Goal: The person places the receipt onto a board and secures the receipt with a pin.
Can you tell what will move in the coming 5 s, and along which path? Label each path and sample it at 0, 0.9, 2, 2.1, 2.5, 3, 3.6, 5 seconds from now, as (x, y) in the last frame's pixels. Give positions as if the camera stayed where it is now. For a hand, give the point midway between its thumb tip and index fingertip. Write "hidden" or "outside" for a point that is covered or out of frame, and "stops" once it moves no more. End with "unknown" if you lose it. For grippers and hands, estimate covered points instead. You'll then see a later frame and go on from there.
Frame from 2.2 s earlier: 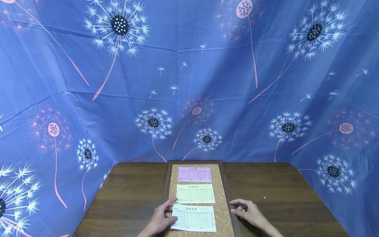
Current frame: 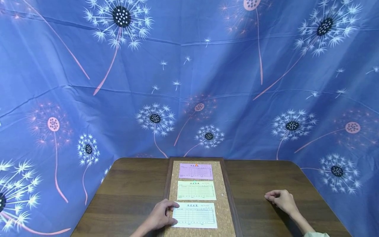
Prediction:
green push pin: hidden (259, 196) (258, 197) (258, 197) (256, 196) hidden hidden (239, 198)
right hand: (271, 199) (264, 199) (263, 199) (263, 199) (261, 199) (262, 200) (262, 200) (244, 201)

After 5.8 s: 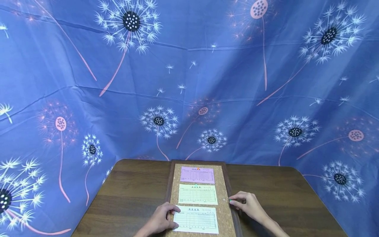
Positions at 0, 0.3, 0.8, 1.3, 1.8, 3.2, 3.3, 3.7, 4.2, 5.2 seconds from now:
green push pin: (229, 200) (225, 201) (217, 203) (207, 208) (198, 208) (193, 207) stops
right hand: (234, 203) (229, 204) (221, 206) (210, 211) (201, 211) (196, 209) stops

